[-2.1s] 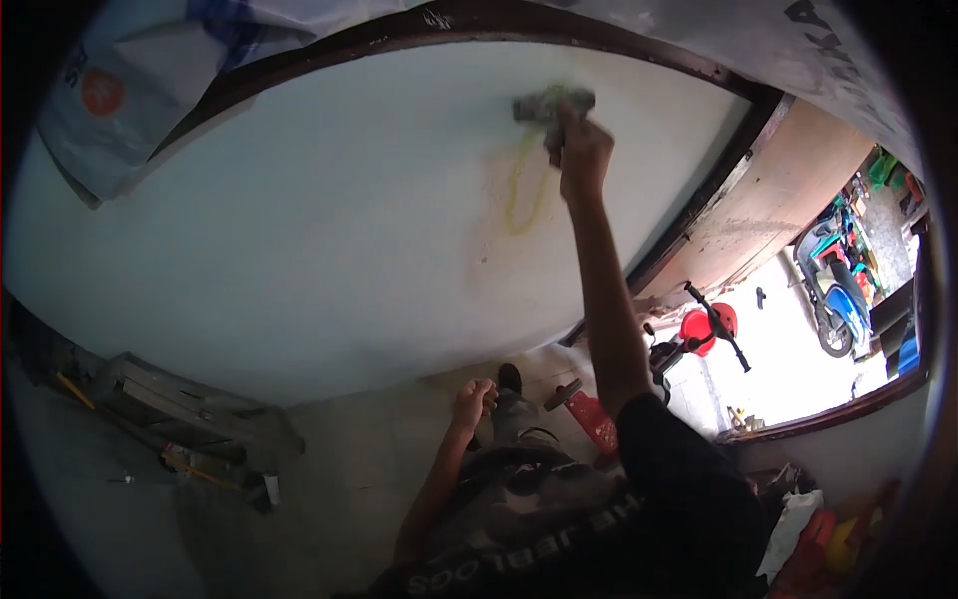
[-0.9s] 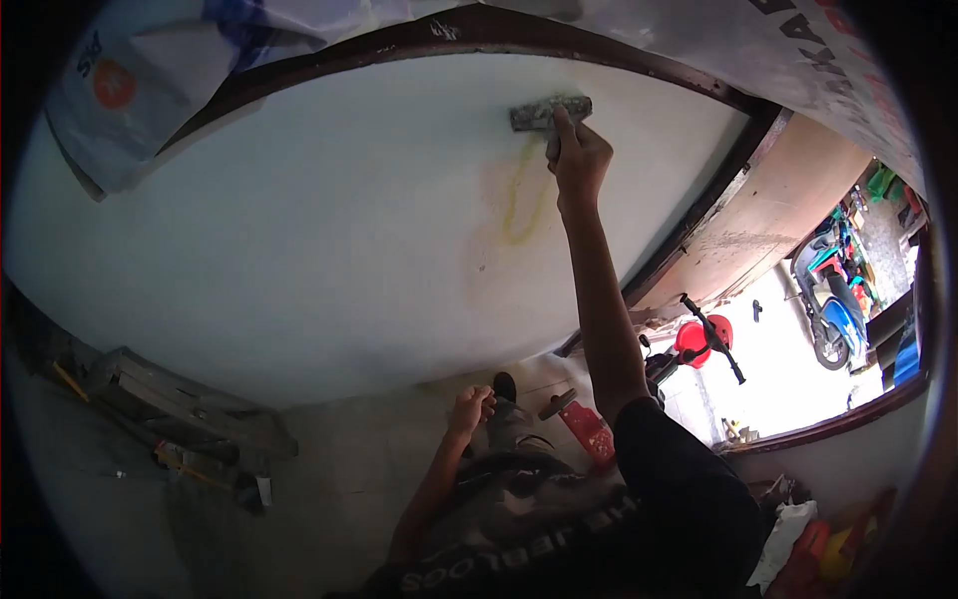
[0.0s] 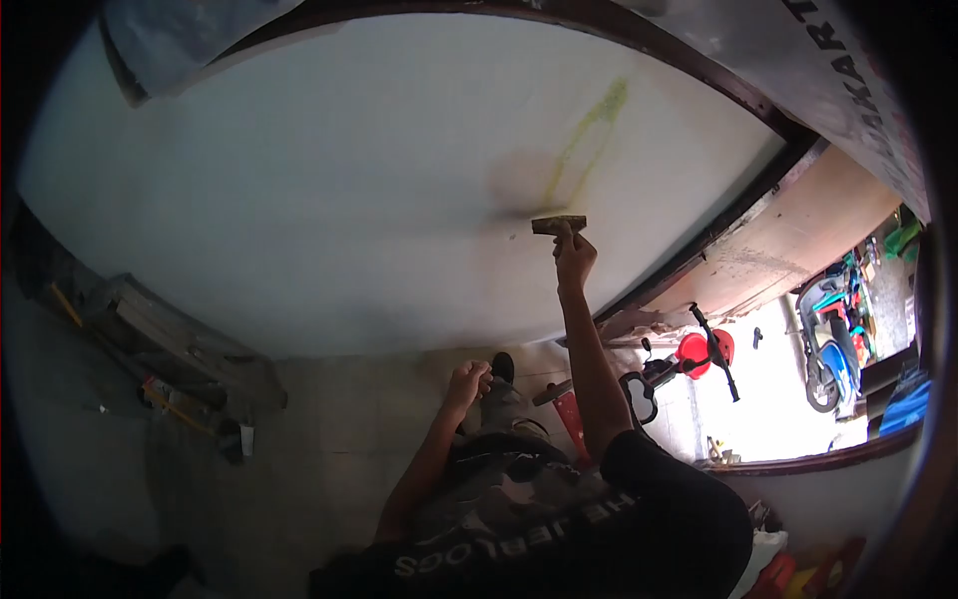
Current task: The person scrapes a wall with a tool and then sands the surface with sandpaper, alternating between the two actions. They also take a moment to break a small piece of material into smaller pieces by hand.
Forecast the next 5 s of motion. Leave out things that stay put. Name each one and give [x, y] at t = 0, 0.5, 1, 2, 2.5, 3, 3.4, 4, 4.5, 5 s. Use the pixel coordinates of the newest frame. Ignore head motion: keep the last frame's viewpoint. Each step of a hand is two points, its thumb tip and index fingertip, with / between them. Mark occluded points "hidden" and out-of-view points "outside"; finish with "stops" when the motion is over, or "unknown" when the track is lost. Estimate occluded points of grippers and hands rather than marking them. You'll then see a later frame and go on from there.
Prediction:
folded gray sandpaper: [558, 225] [526, 254] [462, 371] [409, 366] [407, 363] [418, 359] [418, 352] [409, 363] [404, 371] [425, 367]
left hand: [485, 357]/[486, 365] [462, 345]/[468, 350] [447, 356]/[454, 335] [395, 386]/[393, 341] [383, 389]/[378, 335] [401, 375]/[400, 334] [395, 360]/[419, 333] [389, 369]/[408, 341] [384, 372]/[408, 343] [401, 369]/[429, 348]
right hand: [564, 218]/[555, 240] [530, 250]/[530, 265] [466, 345]/[472, 361] [417, 355]/[427, 362] [412, 349]/[428, 359] [427, 345]/[438, 357] [428, 351]/[429, 346] [405, 372]/[398, 360] [394, 385]/[389, 370] [425, 368]/[424, 357]

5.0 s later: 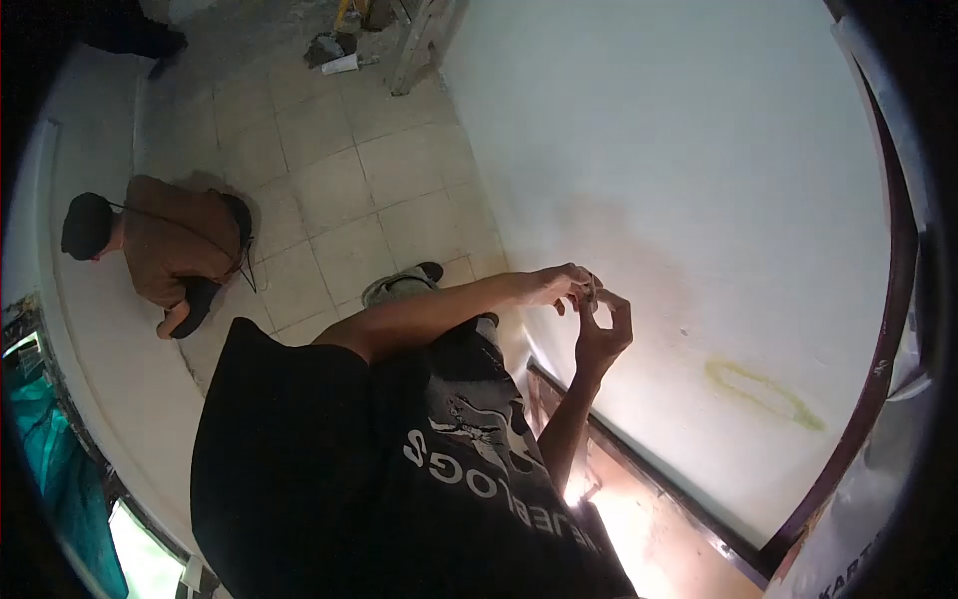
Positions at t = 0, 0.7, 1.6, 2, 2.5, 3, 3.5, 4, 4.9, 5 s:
folded gray sandpaper: [587, 294] [577, 280] [577, 259] [580, 258] [578, 263] [585, 281] [586, 271] [585, 276] [771, 389] [751, 380]
left hand: [588, 272]/[600, 289] [573, 267]/[591, 259] [561, 232]/[586, 238] [561, 233]/[588, 238] [561, 233]/[590, 242] [572, 254]/[600, 278] [581, 242]/[598, 270] [586, 250]/[599, 277] [611, 319]/[593, 321] [614, 319]/[597, 319]
right hand: [586, 293]/[598, 290] [575, 289]/[584, 292] [575, 270]/[580, 273] [576, 271]/[583, 272] [574, 279]/[586, 267] [592, 292]/[603, 283] [616, 302]/[632, 291] [576, 289]/[599, 277] [770, 391]/[772, 396] [748, 384]/[753, 387]

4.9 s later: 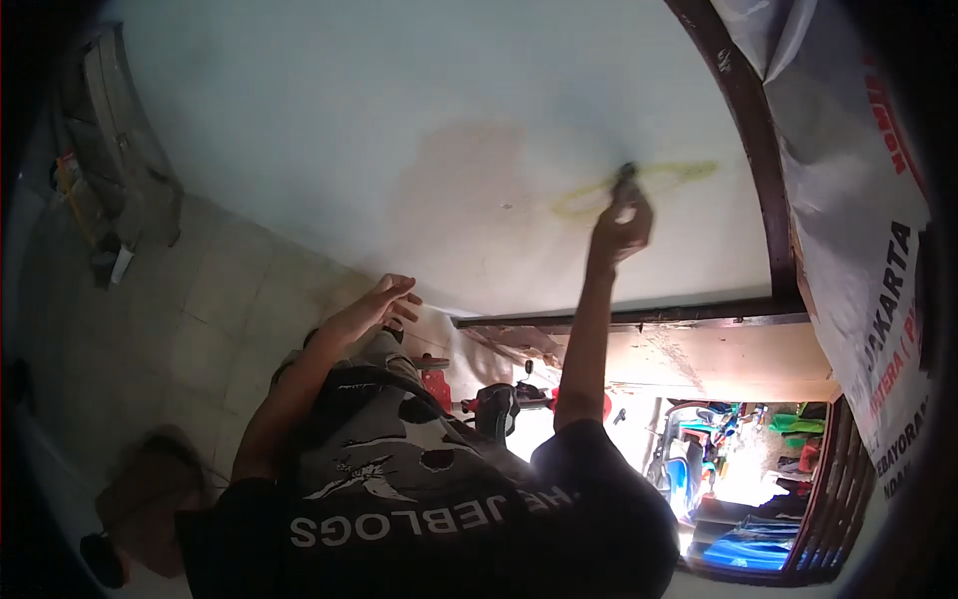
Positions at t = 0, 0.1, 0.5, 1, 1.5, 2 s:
folded gray sandpaper: [626, 180] [598, 190] [680, 173] [718, 166] [694, 184] [582, 209]
right hand: [626, 182]/[634, 183] [598, 196]/[606, 194] [672, 171]/[678, 169] [713, 171]/[723, 170] [692, 196]/[697, 203] [581, 214]/[585, 210]

